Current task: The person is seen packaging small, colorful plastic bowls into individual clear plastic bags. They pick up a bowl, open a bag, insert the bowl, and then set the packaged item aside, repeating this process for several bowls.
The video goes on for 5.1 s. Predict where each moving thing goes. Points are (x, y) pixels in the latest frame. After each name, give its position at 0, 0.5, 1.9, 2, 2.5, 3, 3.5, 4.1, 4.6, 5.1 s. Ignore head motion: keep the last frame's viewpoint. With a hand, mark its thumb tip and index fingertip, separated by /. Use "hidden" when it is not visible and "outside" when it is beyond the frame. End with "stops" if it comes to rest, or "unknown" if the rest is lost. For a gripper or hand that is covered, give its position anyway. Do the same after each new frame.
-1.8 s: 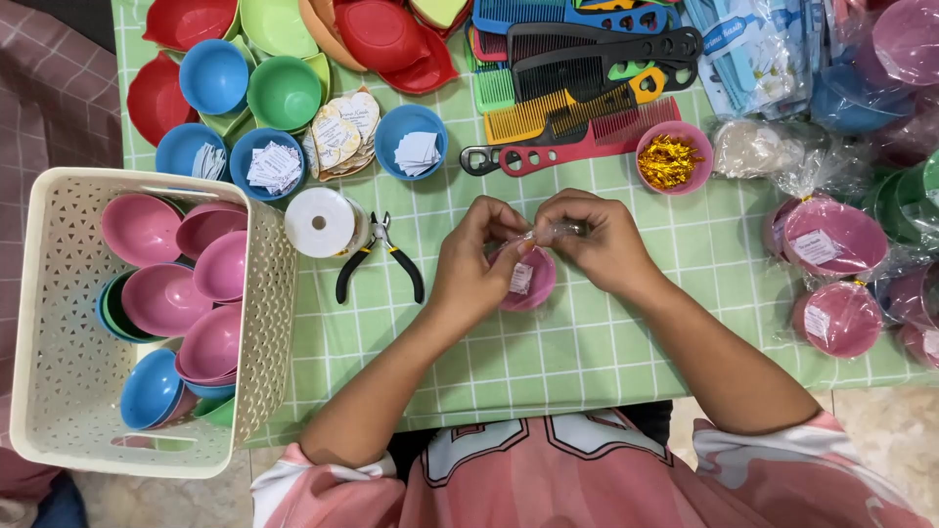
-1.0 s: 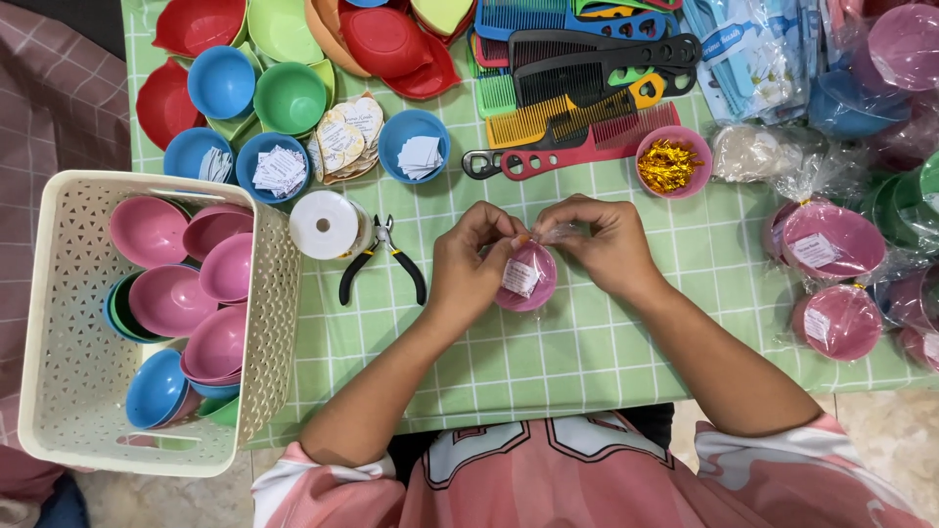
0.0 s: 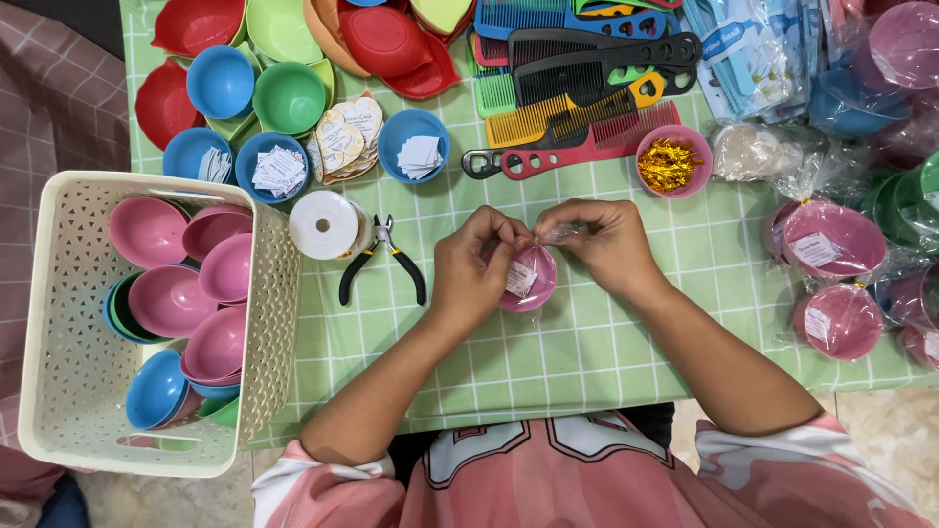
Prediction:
left hand: (512, 240)/(510, 247) (520, 239)/(504, 237) (520, 235)/(524, 236) (519, 237)/(525, 234) (525, 241)/(531, 236) (533, 235)/(542, 226) (545, 246)/(544, 231) (539, 243)/(550, 241) (538, 251)/(543, 244) (536, 247)/(537, 248)
right hand: (537, 240)/(537, 231) (537, 241)/(539, 232) (534, 232)/(539, 235) (531, 236)/(538, 239) (534, 240)/(545, 245) (549, 227)/(562, 232) (547, 227)/(558, 235) (550, 242)/(562, 250) (547, 250)/(553, 257) (545, 246)/(550, 258)

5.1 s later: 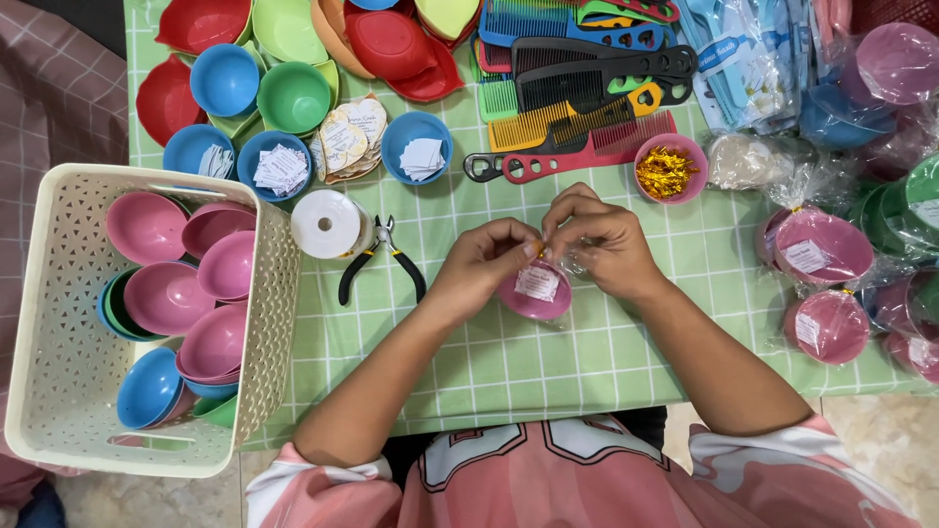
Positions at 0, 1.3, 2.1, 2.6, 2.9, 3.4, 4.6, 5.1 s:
pink bowl in clear bag with label and gold tie: (536, 286) (539, 273) (537, 272) (531, 260) (534, 260) (555, 246) (524, 221) (569, 197)
left hand: (537, 249)/(538, 249) (535, 241)/(543, 234) (541, 243)/(536, 237) (531, 234)/(524, 228) (537, 237)/(533, 233) (580, 289)/(551, 205) (552, 260)/(514, 186) (528, 278)/(504, 171)
right hand: (546, 248)/(551, 259) (545, 227)/(557, 236) (558, 230)/(561, 211) (547, 226)/(569, 146) (543, 230)/(568, 153) (572, 203)/(604, 147) (541, 222)/(559, 182) (538, 227)/(557, 169)

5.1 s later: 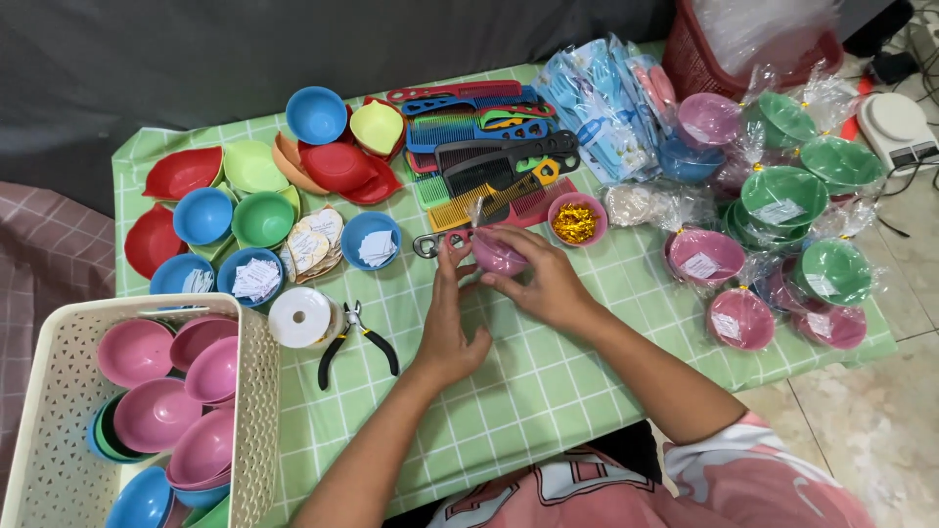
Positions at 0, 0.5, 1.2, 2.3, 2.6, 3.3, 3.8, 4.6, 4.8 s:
pink bowl in clear bag with label and gold tie: (497, 252) (761, 212) (923, 316) (861, 344) (861, 344) (861, 344) (861, 344) hidden hidden
clear plastic bag: hidden hidden hidden hidden hidden hidden outside (542, 270) (493, 308)
left hand: (482, 326)/(441, 242) (482, 302)/(448, 243) (481, 305)/(478, 264) (486, 310)/(480, 268) (486, 310)/(481, 267) (484, 311)/(476, 266) (482, 310)/(471, 264) (452, 286)/(439, 249) (447, 269)/(445, 251)
right hand: (481, 281)/(485, 234) (705, 237)/(755, 188) (870, 323)/(916, 299) outside outside (782, 50)/(782, 25) (837, 3)/outside (549, 232)/(546, 252) (497, 274)/(497, 295)

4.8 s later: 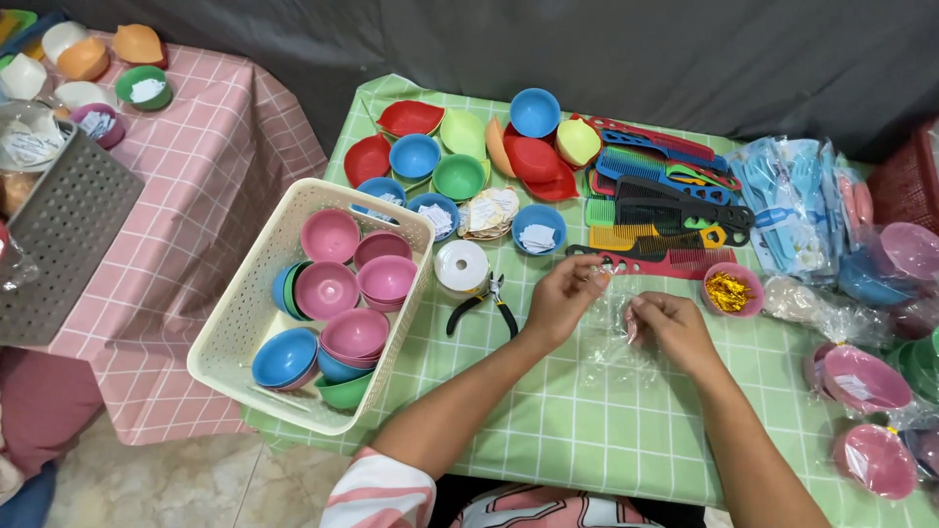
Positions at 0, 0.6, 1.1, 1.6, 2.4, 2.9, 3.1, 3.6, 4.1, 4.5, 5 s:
clear plastic bag: (622, 330) (620, 354) (603, 372) (618, 379) (607, 364) (609, 363) (608, 365) (608, 364) (605, 364) (616, 375) (637, 381)
small blue plastic bowl: (283, 356) (283, 356) (283, 356) (283, 356) (283, 356) (283, 356) (283, 356) (288, 354) (283, 345) (482, 304) (591, 285)
left hand: (598, 277)/(600, 261) (613, 305)/(613, 290) (620, 313)/(602, 311) (619, 317)/(611, 315) (604, 307)/(597, 307) (542, 307)/(548, 269) (398, 316)/(408, 288) (302, 387)/(292, 382) (283, 375)/(289, 354) (462, 339)/(479, 337) (576, 307)/(574, 307)
right hand: (637, 301)/(627, 321) (653, 297)/(647, 282) (629, 317)/(629, 323) (669, 313)/(662, 331) (647, 304)/(641, 323) (649, 303)/(644, 323) (649, 304)/(643, 323) (648, 303)/(642, 321) (645, 304)/(639, 321) stops

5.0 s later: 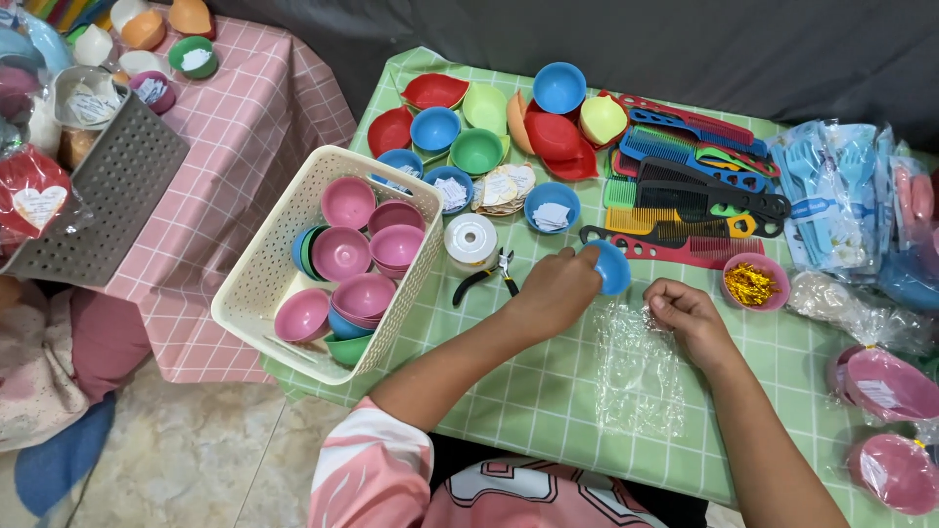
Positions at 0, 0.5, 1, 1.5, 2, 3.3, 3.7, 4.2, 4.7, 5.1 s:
clear plastic bag: (640, 368) (642, 371) (636, 369) (617, 364) (605, 360) (606, 355) (600, 334) (604, 325) (601, 324) (582, 316)
small blue plastic bowl: (602, 268) (601, 278) (606, 284) (621, 254) (648, 277) (670, 277) (675, 269) (659, 252) (652, 250) (640, 259)
left hand: (585, 289)/(582, 289) (585, 269)/(595, 238) (582, 274)/(591, 256) (593, 263)/(599, 236) (622, 294)/(623, 255) (618, 294)/(627, 286) (607, 276)/(615, 276) (608, 279)/(611, 249) (612, 280)/(615, 248) (606, 272)/(605, 240)
right hand: (651, 298)/(644, 308) (646, 301)/(640, 310) (635, 307)/(629, 316) (652, 300)/(644, 280) (671, 284)/(660, 262) (694, 276)/(680, 267) (699, 271)/(679, 270) (688, 251)/(681, 223) (680, 257)/(674, 232) (667, 261)/(658, 242)

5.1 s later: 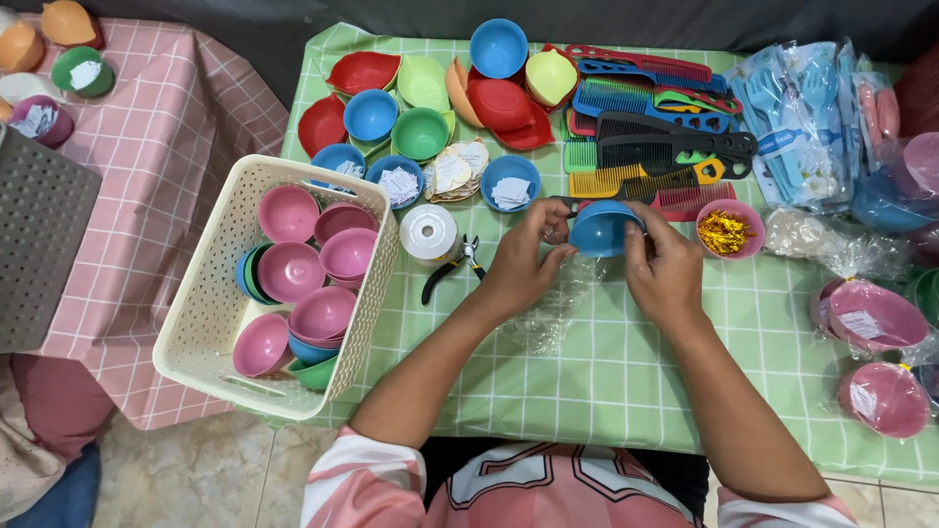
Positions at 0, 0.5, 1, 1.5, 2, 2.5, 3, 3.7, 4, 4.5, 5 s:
clear plastic bag: (555, 298) (543, 289) (546, 294) (548, 297) (553, 302) (575, 311) (585, 295) (612, 287) (607, 295) stops
small blue plastic bowl: (606, 229) (595, 227) (591, 225) (591, 228) (595, 233) (597, 230) (595, 249) (613, 227) (600, 237) stops
left hand: (573, 247)/(567, 213) (560, 237)/(549, 202) (560, 239)/(550, 195) (565, 238)/(561, 193) (570, 243)/(572, 194) (575, 240)/(574, 195) (585, 251)/(578, 195) (521, 203)/(535, 191) (511, 199)/(527, 200) (503, 189)/(514, 191) (510, 176)/(520, 155)
right hand: (635, 225)/(623, 206) (623, 228)/(614, 193) (588, 263)/(607, 193) (588, 268)/(611, 193) (620, 241)/(616, 193) (609, 248)/(622, 192) (622, 233)/(605, 210) (642, 219)/(629, 194) (624, 219)/(608, 200) (620, 222)/(603, 205) (617, 222)/(598, 205)

